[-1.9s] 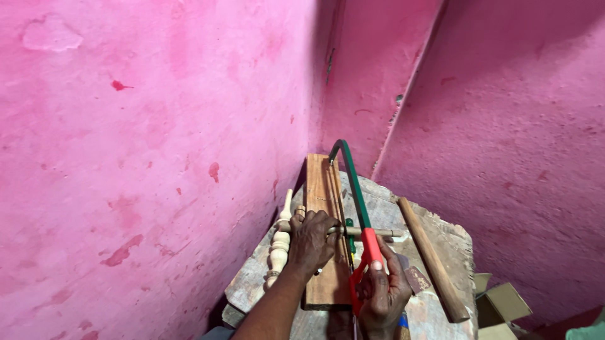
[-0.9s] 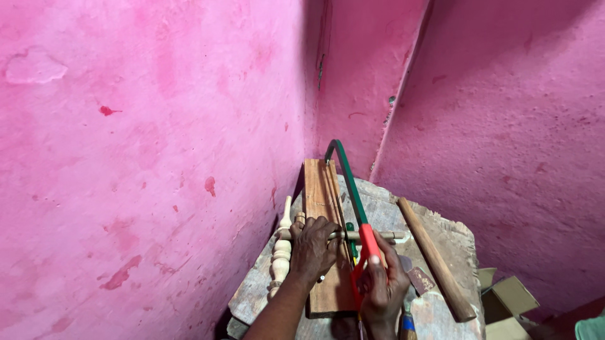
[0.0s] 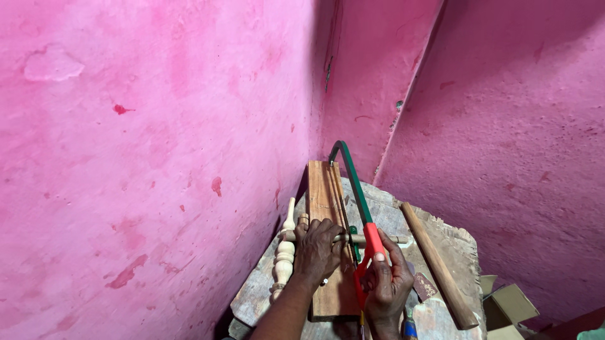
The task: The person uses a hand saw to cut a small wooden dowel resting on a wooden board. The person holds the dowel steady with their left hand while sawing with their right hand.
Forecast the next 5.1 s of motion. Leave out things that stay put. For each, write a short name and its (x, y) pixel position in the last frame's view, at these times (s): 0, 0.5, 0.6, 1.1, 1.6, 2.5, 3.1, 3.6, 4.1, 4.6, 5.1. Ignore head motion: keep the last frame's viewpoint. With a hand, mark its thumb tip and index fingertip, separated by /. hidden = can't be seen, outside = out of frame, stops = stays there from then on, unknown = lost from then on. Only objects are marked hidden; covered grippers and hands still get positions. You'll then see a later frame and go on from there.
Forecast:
green hacksaw with red handle: (365, 212) (366, 212) (365, 213) (368, 214) (366, 213) (366, 213) (370, 228) (371, 219) (371, 223) (372, 234) (369, 221)
right hand: (379, 254)/(376, 233) (382, 255)/(379, 234) (382, 256)/(380, 235) (383, 255)/(380, 235) (380, 255)/(378, 235) (381, 257)/(378, 236) (389, 277)/(386, 253) (384, 260)/(380, 238) (387, 268)/(384, 246) (391, 283)/(388, 257) (384, 262)/(381, 240)

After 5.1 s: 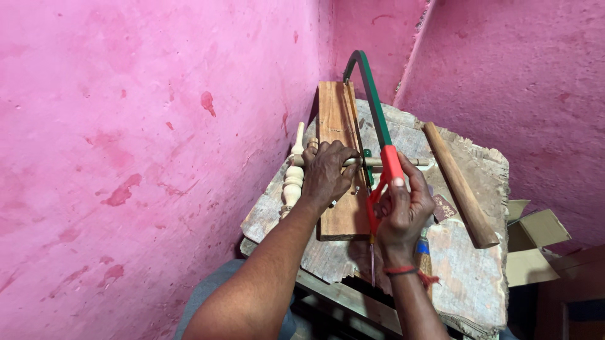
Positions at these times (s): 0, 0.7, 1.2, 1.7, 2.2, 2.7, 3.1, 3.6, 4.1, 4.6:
green hacksaw with red handle: (383, 132) (389, 150) (387, 142) (389, 150) (390, 149) (384, 138) (387, 141) (393, 156) (392, 155) (395, 175)
wooden dowel with attached turned spindle: (352, 161) (352, 161) (355, 161) (352, 161) (353, 160) (351, 160) (353, 160) (355, 167) (353, 162) (353, 178)
left hand: (358, 167)/(358, 158) (357, 168)/(357, 158) (358, 168)/(359, 158) (358, 167)/(358, 158) (359, 167)/(359, 158) (358, 167)/(357, 158) (357, 166)/(357, 156) (360, 175)/(359, 164) (358, 172)/(358, 161) (361, 183)/(359, 176)
right hand: (398, 177)/(396, 154) (407, 202)/(406, 177) (403, 192)/(402, 166) (406, 199)/(404, 174) (408, 203)/(407, 177) (404, 184)/(401, 160) (406, 186)/(403, 162) (414, 213)/(415, 186) (413, 216)/(413, 188) (417, 235)/(418, 205)

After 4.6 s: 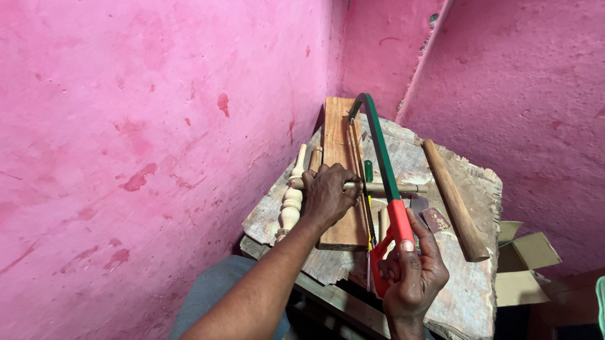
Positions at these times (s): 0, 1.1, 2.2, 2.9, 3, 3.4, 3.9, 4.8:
green hacksaw with red handle: (389, 183) (396, 193) (397, 182) (393, 164) (395, 177) (392, 165) (395, 177) (396, 181)
right hand: (408, 239)/(410, 212) (419, 259)/(420, 227) (415, 242)/(415, 214) (408, 214)/(409, 190) (412, 234)/(413, 206) (408, 215)/(408, 191) (413, 235)/(413, 208) (415, 241)/(415, 214)

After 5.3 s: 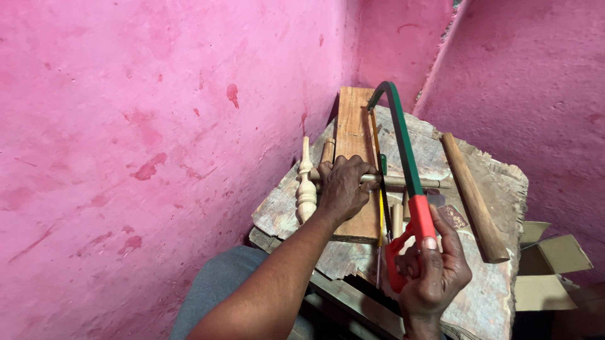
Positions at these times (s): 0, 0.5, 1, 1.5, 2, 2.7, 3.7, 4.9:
green hacksaw with red handle: (411, 177) (404, 152) (410, 171) (408, 163) (409, 170) (411, 177) (411, 172) (409, 167)
right hand: (430, 238)/(432, 210) (421, 202)/(421, 178) (425, 234)/(429, 205) (424, 217)/(426, 191) (426, 231)/(427, 203) (429, 239)/(433, 210) (430, 232)/(433, 206) (428, 227)/(429, 200)

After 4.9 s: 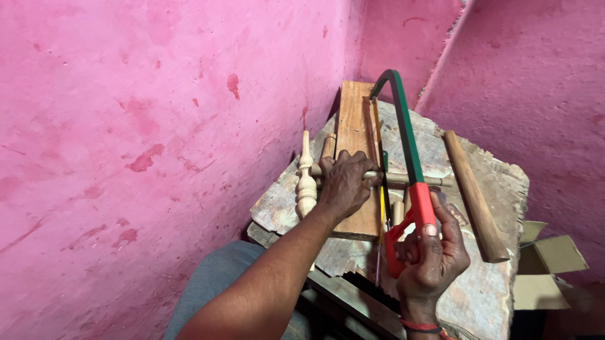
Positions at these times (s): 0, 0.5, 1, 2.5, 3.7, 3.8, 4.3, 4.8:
green hacksaw with red handle: (413, 165) (410, 147) (412, 155) (411, 154) (414, 169) (412, 160) (412, 151) (409, 146)
right hand: (431, 226)/(432, 199) (425, 197)/(426, 174) (426, 211)/(428, 184) (425, 208)/(427, 183) (434, 235)/(436, 204) (431, 222)/(432, 194) (426, 206)/(428, 180) (423, 197)/(425, 173)

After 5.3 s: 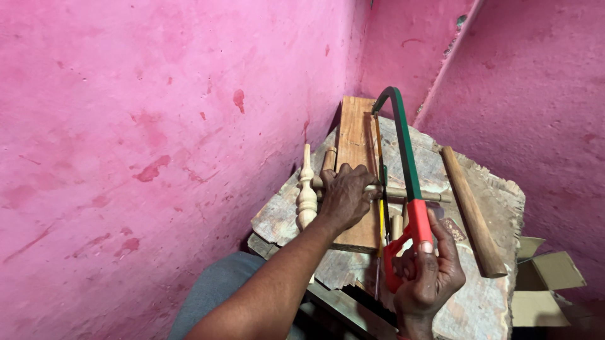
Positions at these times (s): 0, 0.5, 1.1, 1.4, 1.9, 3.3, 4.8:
green hacksaw with red handle: (411, 180) (410, 165) (413, 178) (413, 182) (409, 162) (407, 160) (410, 166)
right hand: (429, 241)/(429, 214) (421, 216)/(426, 191) (430, 238)/(431, 211) (433, 244)/(433, 215) (423, 212)/(426, 188) (419, 211)/(421, 186) (422, 223)/(425, 196)

